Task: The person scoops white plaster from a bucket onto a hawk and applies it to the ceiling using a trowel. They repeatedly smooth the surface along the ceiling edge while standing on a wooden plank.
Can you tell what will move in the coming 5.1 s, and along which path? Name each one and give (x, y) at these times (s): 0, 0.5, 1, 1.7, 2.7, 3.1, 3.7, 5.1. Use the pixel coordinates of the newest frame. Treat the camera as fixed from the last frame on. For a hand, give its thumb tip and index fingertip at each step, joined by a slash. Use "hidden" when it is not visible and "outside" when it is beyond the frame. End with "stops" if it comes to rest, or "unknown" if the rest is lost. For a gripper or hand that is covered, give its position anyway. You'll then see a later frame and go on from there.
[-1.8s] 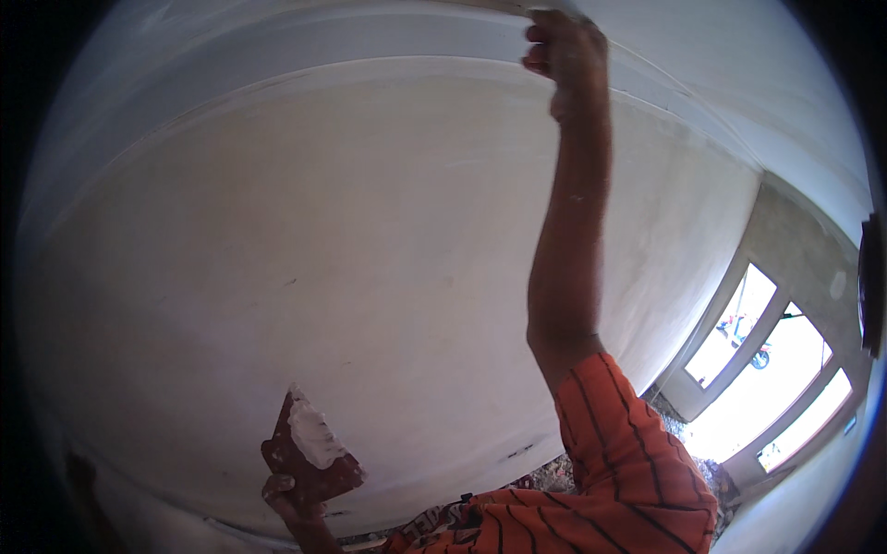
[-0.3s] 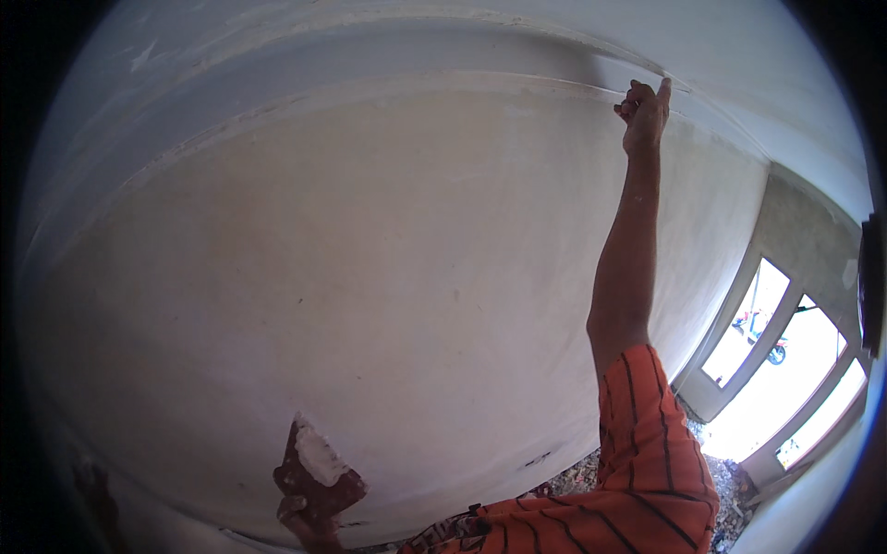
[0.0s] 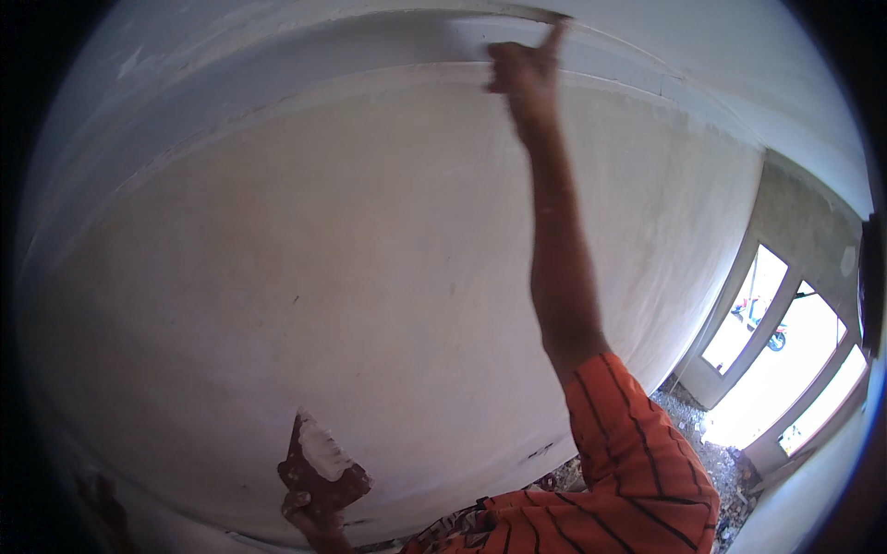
red plaster scraper: (320, 468) (324, 465) (328, 462) (349, 494) (279, 458) (280, 461) (283, 461) (292, 462)
left hand: (300, 501)/(298, 460) (305, 498)/(304, 461) (305, 490)/(310, 462) (308, 519)/(313, 523) (261, 489)/(255, 453) (260, 492)/(265, 452) (262, 492)/(264, 451) (276, 499)/(269, 453)
right hand: (498, 49)/(540, 32) (456, 64)/(443, 16) (625, 77)/(660, 45) (360, 433)/(308, 434) (375, 201)/(352, 151) (481, 63)/(494, 20) (506, 79)/(542, 32) (203, 103)/(241, 45)

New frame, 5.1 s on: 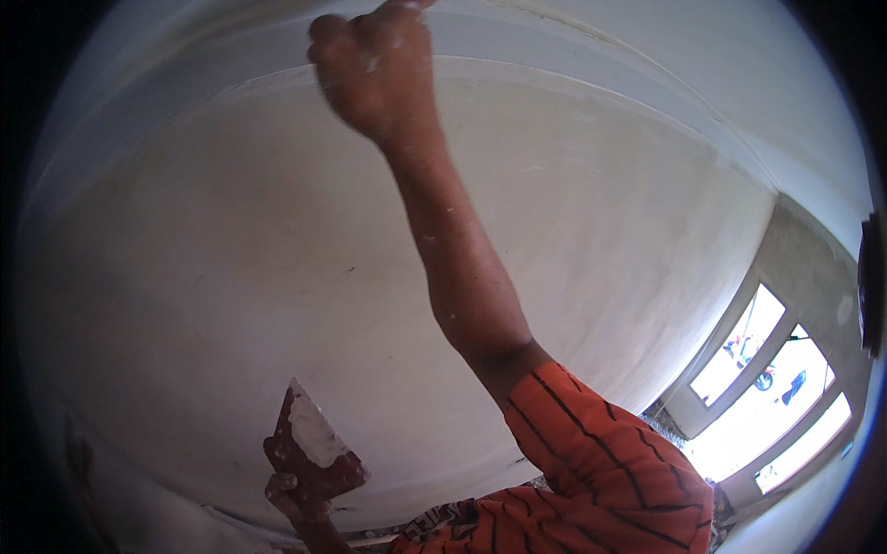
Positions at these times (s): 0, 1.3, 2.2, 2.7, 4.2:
red plaster scraper: (312, 449) (309, 450) (315, 456) (313, 472) (348, 441)
left hand: (290, 488)/(286, 437) (288, 487)/(285, 443) (295, 494)/(292, 450) (292, 505)/(286, 475) (304, 489)/(315, 487)
right hand: (324, 24)/outside (585, 82)/(575, 10) (526, 30)/(582, 24) (261, 55)/outside (316, 166)/(275, 134)

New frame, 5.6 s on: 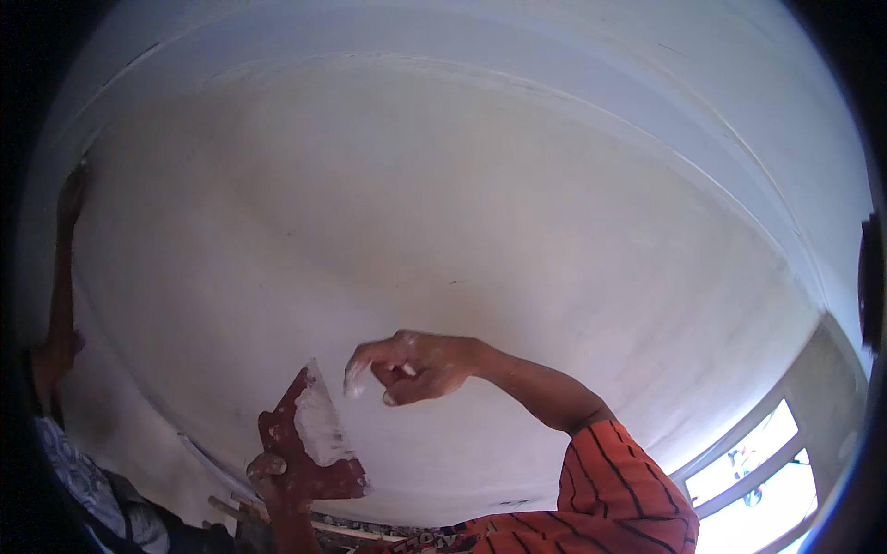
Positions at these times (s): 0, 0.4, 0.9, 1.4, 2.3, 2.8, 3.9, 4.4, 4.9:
red plaster scraper: (310, 443) (306, 407) (319, 441) (319, 436) (309, 414) (317, 409) (307, 406) (320, 412) (318, 421)
left hand: (264, 463)/(275, 421) (279, 455)/(290, 406) (280, 466)/(290, 425) (280, 461)/(295, 418) (261, 444)/(275, 399) (271, 435)/(279, 383) (275, 437)/(284, 386) (278, 446)/(292, 388) (284, 451)/(282, 398)
right hand: (390, 390)/(356, 377) (617, 151)/(628, 91) (530, 85)/(626, 75) (581, 124)/(658, 94) (485, 266)/(547, 188) (461, 15)/(541, 27) (398, 74)/(493, 31) (488, 52)/(587, 53) (395, 59)/outside

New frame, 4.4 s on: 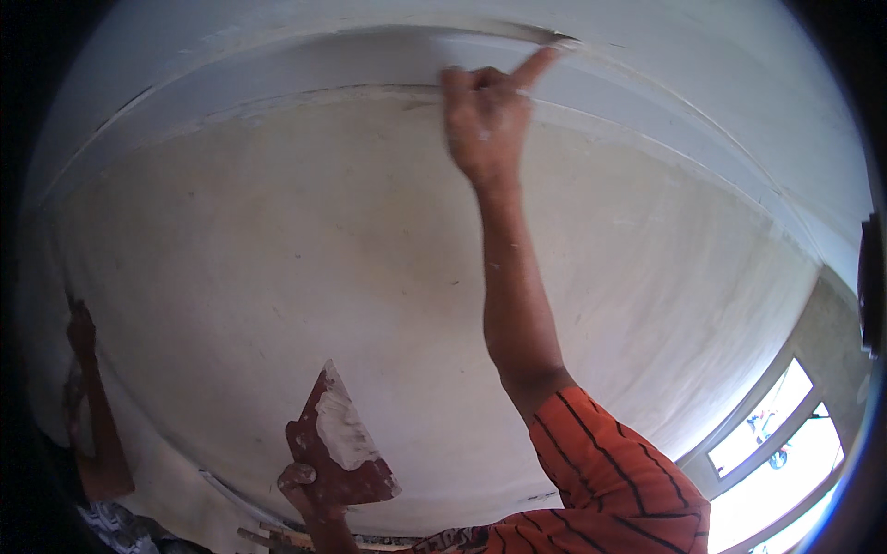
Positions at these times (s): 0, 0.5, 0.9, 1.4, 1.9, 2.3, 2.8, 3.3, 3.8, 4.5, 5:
red plaster scraper: (337, 446) (336, 455) (343, 448) (350, 456) (352, 469) (350, 465) (350, 469) (365, 469) (430, 388) (403, 395) (387, 392)
left hand: (300, 482)/(307, 426) (307, 487)/(299, 437) (304, 476)/(316, 427) (316, 487)/(327, 440) (330, 509)/(318, 474) (318, 493)/(325, 451) (316, 502)/(325, 454) (341, 502)/(342, 466) (370, 440)/(374, 427) (341, 436)/(352, 441) (346, 441)/(347, 372)
right hand: (447, 78)/(543, 60) (359, 100)/(387, 12) (622, 133)/(635, 76) (519, 77)/(612, 75) (248, 138)/(286, 51) (586, 133)/(600, 69) (714, 145)/(753, 144) (342, 47)/outside (441, 195)/(418, 187) (456, 317)/(422, 322) (541, 122)/(519, 84)

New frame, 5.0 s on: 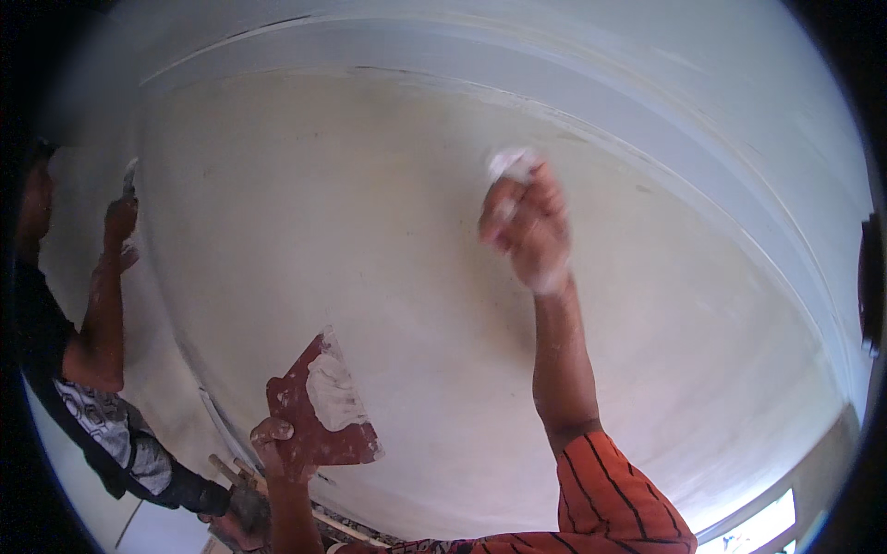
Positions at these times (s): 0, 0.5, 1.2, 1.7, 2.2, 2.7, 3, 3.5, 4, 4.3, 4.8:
red plaster scraper: (323, 409) (315, 407) (319, 409) (312, 398) (321, 408) (312, 406) (328, 411) (316, 429) (313, 428) (322, 422) (325, 428)
left hand: (280, 437)/(297, 383) (278, 433)/(296, 381) (278, 434)/(298, 395) (276, 421)/(293, 381) (283, 431)/(301, 388) (283, 430)/(296, 385) (292, 436)/(310, 395) (284, 461)/(290, 416) (279, 450)/(295, 412) (287, 443)/(300, 407) (287, 450)/(294, 438)
right hand: (497, 209)/(487, 161) (507, 102)/(595, 70) (429, 291)/(412, 231) (435, 381)/(395, 374) (448, 156)/(551, 130) (368, 148)/(424, 101) (539, 103)/(568, 109) (318, 125)/(370, 59) (682, 179)/(733, 160) (435, 148)/(505, 107) (365, 196)/(366, 154)

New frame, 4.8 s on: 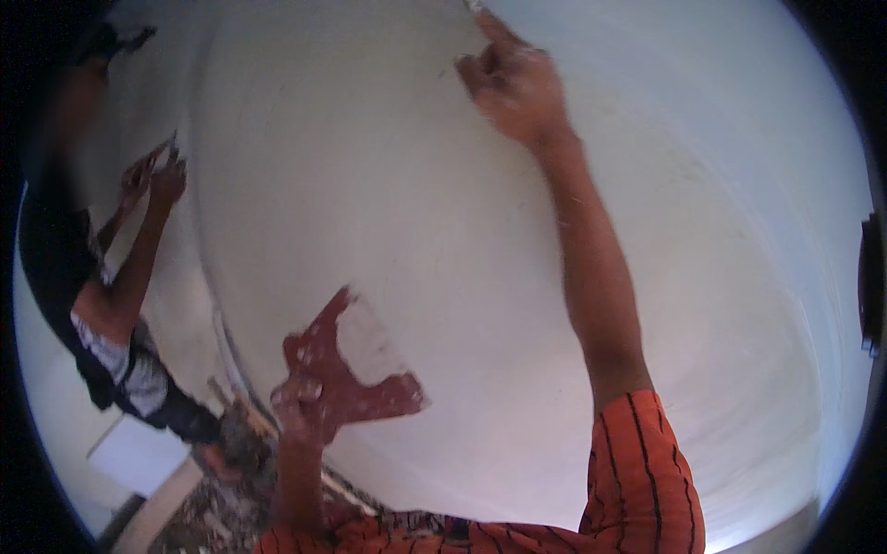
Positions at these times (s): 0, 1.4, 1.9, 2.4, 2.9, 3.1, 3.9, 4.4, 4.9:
red plaster scraper: (352, 363) (364, 342) (358, 339) (348, 354) (350, 352) (347, 355) (355, 348) (347, 359) (350, 356)
left hand: (300, 390)/(310, 373) (313, 362)/(343, 313) (310, 365)/(333, 317) (304, 376)/(319, 349) (303, 369)/(329, 355) (304, 384)/(324, 340) (309, 374)/(337, 318) (303, 389)/(329, 326) (309, 383)/(330, 335)
right hand: (484, 60)/(494, 12) (524, 215)/(533, 155) (552, 12)/(634, 3) outside (638, 4)/(718, 34) (654, 33)/(723, 35) (735, 28)/(750, 24) (716, 50)/(763, 55) (648, 1)/(732, 14)

